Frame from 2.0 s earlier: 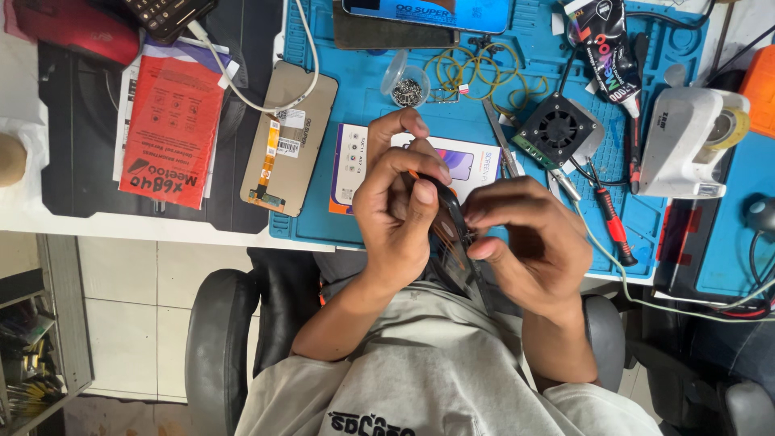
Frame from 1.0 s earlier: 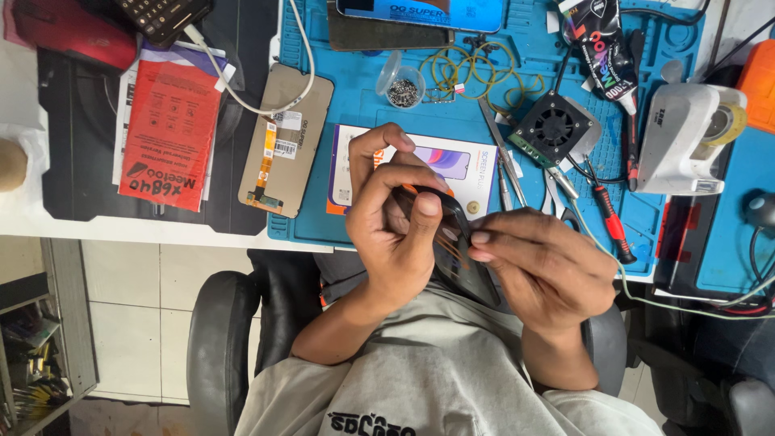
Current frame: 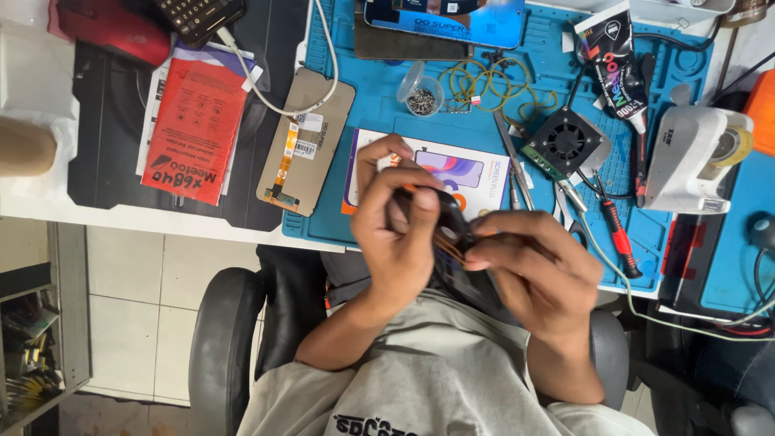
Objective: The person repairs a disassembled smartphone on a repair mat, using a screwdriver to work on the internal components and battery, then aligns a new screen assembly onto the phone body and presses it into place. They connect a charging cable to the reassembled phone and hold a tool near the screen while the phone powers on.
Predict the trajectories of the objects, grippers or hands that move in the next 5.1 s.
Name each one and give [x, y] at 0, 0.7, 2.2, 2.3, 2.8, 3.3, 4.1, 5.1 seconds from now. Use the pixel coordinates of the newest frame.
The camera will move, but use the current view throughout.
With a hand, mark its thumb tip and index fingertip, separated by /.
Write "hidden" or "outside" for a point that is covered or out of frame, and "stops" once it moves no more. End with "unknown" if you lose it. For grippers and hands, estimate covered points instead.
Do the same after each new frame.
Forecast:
black smartphone: [458, 248] [398, 246] [446, 245] [446, 246] [449, 257] stops
clear screen film with ShineStar logo: [452, 251] [392, 248] [445, 247] [445, 248] [446, 258] stops
small thin pry blade: hidden hidden [464, 233] [462, 234] [465, 243] [464, 246] [462, 243] [459, 250]
left hand: [428, 190]/[434, 189] [335, 168]/[370, 175] [414, 189]/[410, 185] [413, 192]/[409, 187] [415, 200]/[410, 192] [416, 206]/[412, 198] [412, 178]/[422, 184] [412, 186]/[418, 187]
right hand: [479, 239]/[482, 238] [397, 217]/[401, 213] [479, 231]/[481, 231] [482, 233]/[479, 233] [483, 264]/[487, 245] [482, 268]/[486, 252] [487, 261]/[482, 246] [476, 258]/[483, 246]

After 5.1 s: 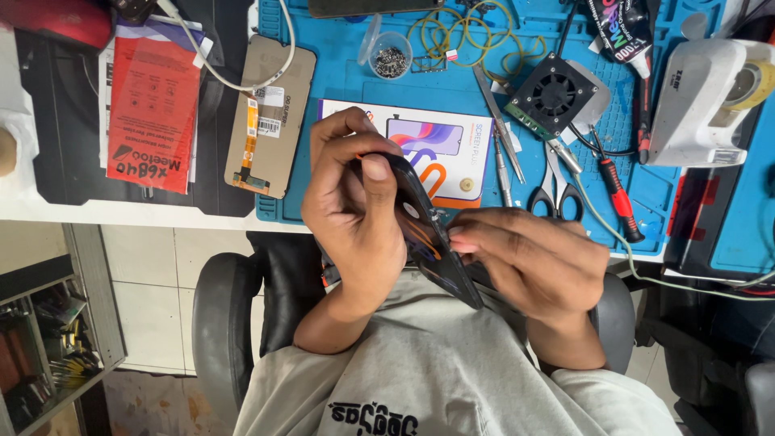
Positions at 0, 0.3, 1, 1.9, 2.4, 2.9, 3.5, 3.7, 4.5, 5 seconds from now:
black smartphone: [430, 230] [431, 230] [427, 228] [424, 223] [442, 231] [442, 235] [443, 230] [445, 230] [463, 216] [449, 207]
clear screen film with ShineStar logo: [424, 233] [426, 232] [422, 230] [420, 227] [438, 235] [439, 238] [435, 229] [438, 229] [461, 221] [447, 212]
small thin pry blade: [443, 223] [448, 222] [449, 223] [451, 217] [471, 212] [505, 191] hidden hidden hidden hidden
left hand: [383, 159]/[395, 158] [395, 164]/[398, 159] [389, 172]/[385, 163] [395, 169]/[391, 161] [433, 165]/[428, 166] [443, 169]/[439, 170] [421, 132]/[429, 142] [423, 132]/[445, 142] [467, 151]/[455, 155] [442, 139]/[436, 144]
right hand: [462, 230]/[467, 217] [471, 230]/[473, 215] [466, 239]/[475, 223] [465, 216]/[469, 212] [489, 194]/[492, 192] [539, 167]/[537, 156] [719, 203]/[731, 202] [737, 175]/[760, 171] [509, 223]/[463, 174] [559, 205]/[518, 181]

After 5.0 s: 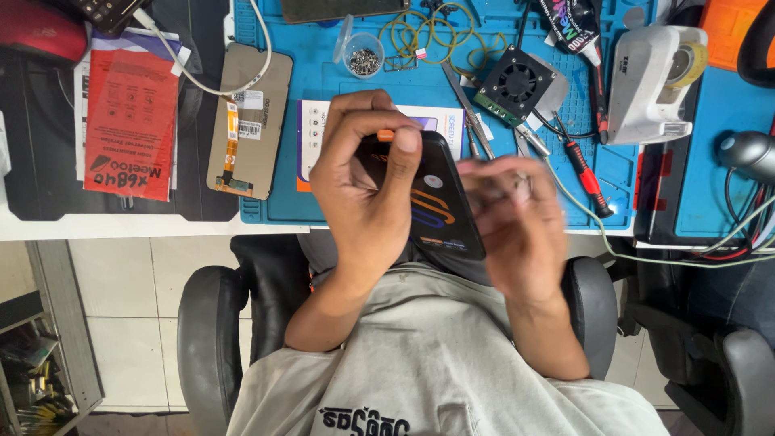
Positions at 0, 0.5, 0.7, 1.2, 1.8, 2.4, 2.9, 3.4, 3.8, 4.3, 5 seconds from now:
black smartphone: [430, 196] [431, 186] [434, 188] [452, 200] [457, 199] [462, 201] [485, 199] [458, 171] [462, 159] [457, 133] [440, 156]
clear screen film with ShineStar logo: [429, 201] [430, 192] [431, 194] [447, 202] [456, 204] [463, 205] [486, 202] [459, 176] [462, 164] [457, 137] [445, 158]
left hand: [418, 131]/[413, 138] [421, 119]/[414, 129] [420, 117]/[414, 129] [445, 127]/[440, 139] [467, 138]/[452, 141] [480, 140]/[463, 141] [447, 133]/[445, 134] [408, 114]/[407, 122] [411, 127]/[408, 116] [418, 113]/[407, 126] [410, 172]/[400, 49]
right hand: [533, 190]/[494, 172] [739, 194]/[708, 213] [717, 174]/[686, 186] [613, 140]/[651, 114] [504, 189]/[452, 144] [507, 184]/[452, 155] [562, 146]/[451, 154] [482, 196]/[460, 163] [481, 185]/[470, 154] [481, 150]/[470, 117] [478, 145]/[458, 122]

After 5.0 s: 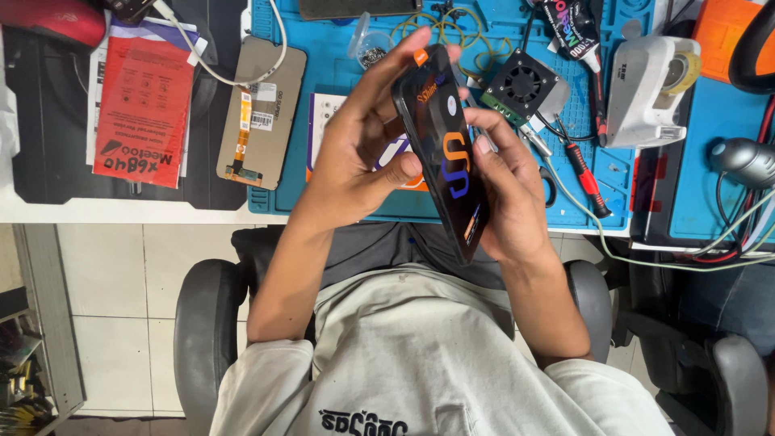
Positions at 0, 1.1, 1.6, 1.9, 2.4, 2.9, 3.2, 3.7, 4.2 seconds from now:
black smartphone: [446, 154] [405, 152] [394, 115] [414, 126] [413, 135] [425, 135] [422, 134] [426, 137] [372, 121]
clear screen film with ShineStar logo: [451, 155] hidden [540, 241] hidden hidden hidden hidden [476, 44] [476, 44]
left hand: [419, 165]/[412, 48] [345, 108]/[436, 90] [330, 75]/[427, 26] [347, 74]/[459, 25] [358, 69]/[468, 41] [359, 77]/[459, 31] [353, 73]/[450, 29] [360, 81]/[450, 37] [271, 133]/[301, 38]
right hand: [481, 145]/[462, 123] [433, 268]/[424, 245] [611, 162]/[604, 157] [588, 15]/[583, 9] [537, 51]/[538, 46] [515, 203]/[521, 158] [501, 221]/[509, 182] [498, 232]/[507, 193] [432, 254]/[465, 117]

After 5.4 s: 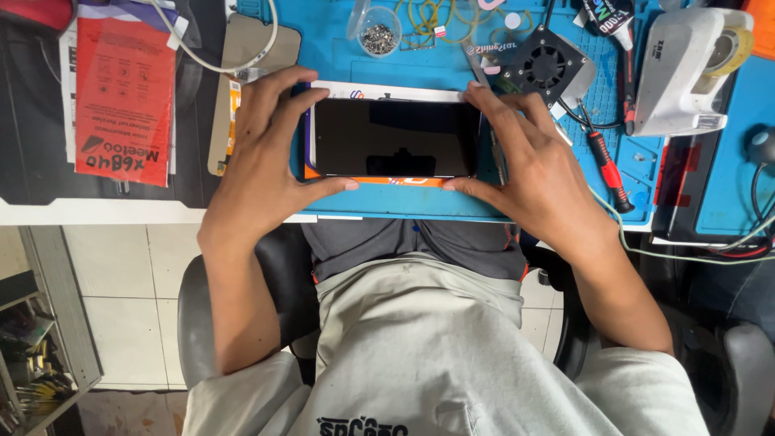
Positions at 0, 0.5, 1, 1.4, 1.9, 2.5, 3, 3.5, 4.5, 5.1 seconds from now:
black smartphone: [397, 138] [390, 133] [390, 133] [390, 133] [391, 134] [407, 152] [423, 170] [427, 182] [451, 189] [458, 190]
pale green charging cable: [566, 138] [566, 138] [566, 138] [560, 138] [541, 167] [548, 168] [530, 195] [529, 201] [560, 216] [558, 210]
left hand: [351, 188]/[323, 95] [318, 180]/[318, 90] [307, 171]/[307, 80] [318, 171]/[325, 83] [411, 190]/[431, 90] [395, 217]/[421, 80] [402, 235]/[435, 112] [405, 241]/[445, 128] [404, 263]/[452, 136] [432, 254]/[478, 139]
right hand: [454, 189]/[473, 86] [575, 200]/[596, 200] [581, 217]/[601, 210] [550, 151]/[553, 140] [522, 175]/[522, 164] [499, 193]/[516, 170] [494, 225]/[507, 203] [498, 230]/[509, 205] [514, 246]/[533, 223] [521, 248]/[536, 225]

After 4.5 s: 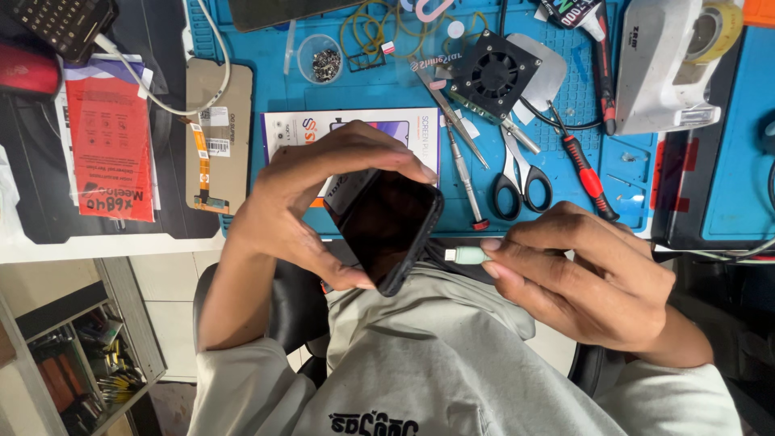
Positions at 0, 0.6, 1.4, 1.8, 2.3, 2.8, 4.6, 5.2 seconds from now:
black smartphone: [378, 222] [391, 221] [348, 174] [353, 170] [364, 165] [371, 163] [377, 171] [377, 171]
pale green charging cable: [469, 254] [472, 245] [442, 175] [445, 170] [457, 167] [463, 165] [469, 173] [469, 173]
black Meetoo glue tube: [572, 8] [572, 8] [572, 8] [572, 8] [572, 8] [572, 8] outside [436, 238]
left hand: [373, 284]/[400, 158] [404, 272]/[430, 157] [400, 217]/[411, 127] [409, 215]/[420, 122] [343, 222]/[330, 98] [341, 203]/[333, 95] [337, 215]/[317, 111] [346, 213]/[329, 199]
right hand: [487, 262]/[500, 239] [497, 263]/[505, 241] [462, 191]/[463, 172] [465, 186]/[465, 170] [468, 203]/[475, 154] [444, 207]/[437, 108] outside [391, 228]/[413, 210]

